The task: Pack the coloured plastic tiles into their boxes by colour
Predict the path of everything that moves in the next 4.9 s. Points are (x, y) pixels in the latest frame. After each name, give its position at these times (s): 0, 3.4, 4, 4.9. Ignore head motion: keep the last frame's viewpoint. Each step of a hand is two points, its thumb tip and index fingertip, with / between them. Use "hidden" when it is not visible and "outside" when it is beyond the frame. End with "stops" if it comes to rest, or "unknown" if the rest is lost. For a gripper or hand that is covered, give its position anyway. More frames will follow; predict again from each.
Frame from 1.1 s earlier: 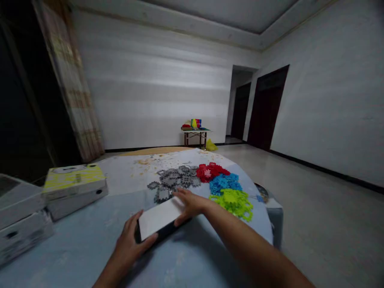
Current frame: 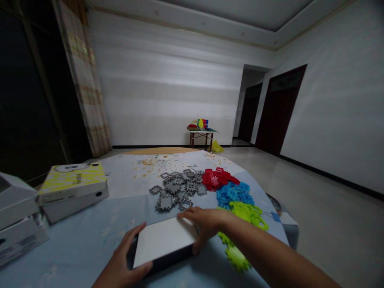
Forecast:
black box with white top: (165, 243) (238, 170) stops
pile of green tiles: (245, 224) (231, 231) (217, 242) (203, 251)
right hand: (198, 260)/(178, 216) (238, 207)/(239, 202) (219, 220)/(218, 211) (233, 201)/(229, 201)

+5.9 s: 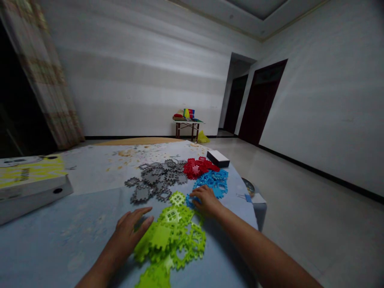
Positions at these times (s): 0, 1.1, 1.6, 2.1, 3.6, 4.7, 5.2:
wider white box half: hidden outside outside outside (94, 238) (107, 242) (99, 245)
narrower white box half: hidden outside outside outside (90, 227) (90, 191) (76, 216)
left hand: (150, 219)/(152, 211) (93, 213)/(91, 204) outside outside (93, 252)/(46, 224) (73, 283)/(82, 229) (62, 287)/(74, 233)
right hand: (195, 201)/(190, 197) (183, 203)/(182, 202) (182, 203)/(181, 201) (185, 200)/(183, 198) (120, 225)/(101, 213) (110, 191)/(103, 189) (108, 203)/(101, 205)

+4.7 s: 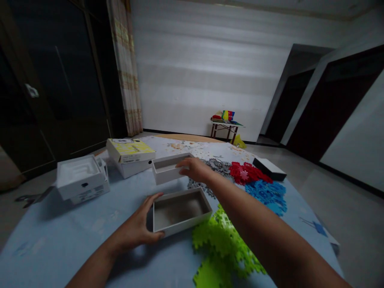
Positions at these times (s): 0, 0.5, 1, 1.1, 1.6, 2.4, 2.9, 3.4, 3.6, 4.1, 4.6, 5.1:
wider white box half: (181, 212) (174, 212) (172, 208) (172, 208) (170, 211) (167, 209) (176, 211) stops
narrower white box half: (173, 168) (159, 184) (162, 183) (162, 183) (162, 183) (152, 177) (153, 183) stops
left hand: (160, 232)/(163, 195) (154, 232)/(157, 196) (154, 227)/(154, 193) (157, 225)/(155, 193) (146, 187)/(142, 190) (134, 184)/(130, 176) (140, 185)/(134, 185) (151, 201)/(146, 200) (151, 202)/(148, 200) (156, 200)/(155, 202) (155, 199)/(155, 202) (154, 194)/(152, 192)
right hand: (181, 173)/(176, 169) (175, 182)/(169, 182) (197, 189)/(191, 188) (195, 201)/(190, 194) (195, 207)/(190, 204) (192, 205)/(189, 205) (202, 201)/(198, 196) (215, 261)/(204, 229) (218, 249)/(210, 223) (223, 241)/(217, 213) (218, 225)/(213, 211) (213, 232)/(208, 212)

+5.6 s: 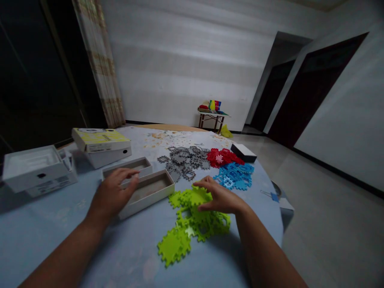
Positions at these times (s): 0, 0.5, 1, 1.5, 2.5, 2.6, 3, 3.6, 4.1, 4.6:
green tile stack: hidden hidden hidden (186, 186) (161, 177) (146, 181) (132, 197) (133, 202) (129, 200) (129, 200)
left hand: (138, 180)/(138, 176) (116, 183)/(117, 183) (122, 186)/(122, 185) (123, 185)/(125, 185) (123, 186)/(128, 185) (123, 186)/(129, 184) (124, 187)/(131, 184) (125, 187)/(132, 184) (122, 185)/(127, 182) (121, 184)/(124, 184)
right hand: (200, 211)/(193, 186) (208, 226)/(193, 202) (203, 221)/(189, 198) (185, 196)/(184, 174) (165, 187)/(157, 166) (152, 191)/(141, 171) (140, 206)/(124, 196) (141, 198)/(132, 201) (174, 194)/(176, 190) (177, 192)/(179, 176)

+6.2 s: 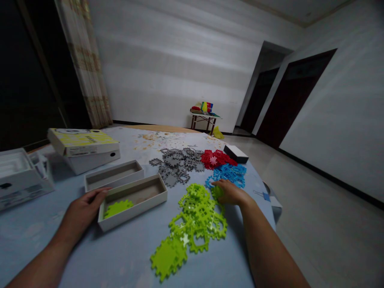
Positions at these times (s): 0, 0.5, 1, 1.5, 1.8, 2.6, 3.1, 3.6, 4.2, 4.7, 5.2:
pile of green tiles: (194, 222) (194, 222) (194, 222) (194, 222) (194, 222) (194, 222) (194, 222) (194, 222) (194, 222) (194, 222) (200, 209)
green tile stack: (217, 192) (217, 187) (204, 193) (200, 184) (138, 189) (115, 209) stops
green tile stack: hidden hidden hidden hidden hidden hidden hidden hidden (167, 259) (165, 261) (178, 214)
right hand: (222, 200)/(212, 184) (215, 194)/(213, 179) (201, 202)/(200, 185) (196, 192)/(195, 172) (140, 205)/(134, 178) (125, 204)/(122, 203) (123, 206)/(111, 204) (129, 200)/(121, 201) (171, 187)/(166, 182) outside/(152, 259) (175, 229)/(171, 206)

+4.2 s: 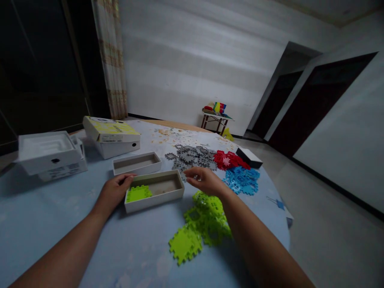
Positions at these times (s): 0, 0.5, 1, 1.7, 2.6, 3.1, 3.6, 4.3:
pile of green tiles: (204, 222) (204, 222) (213, 206) (212, 211) stops
green tile stack: (185, 244) (183, 245) (194, 206) (223, 170) (223, 171) (214, 180) (212, 179) (190, 171)
right hand: (190, 180)/(184, 174) (186, 273)/(173, 241) (192, 219)/(188, 197) (218, 174)/(221, 166) (219, 172)/(223, 165) (211, 184)/(215, 171) (212, 184)/(213, 173) (190, 180)/(186, 159)

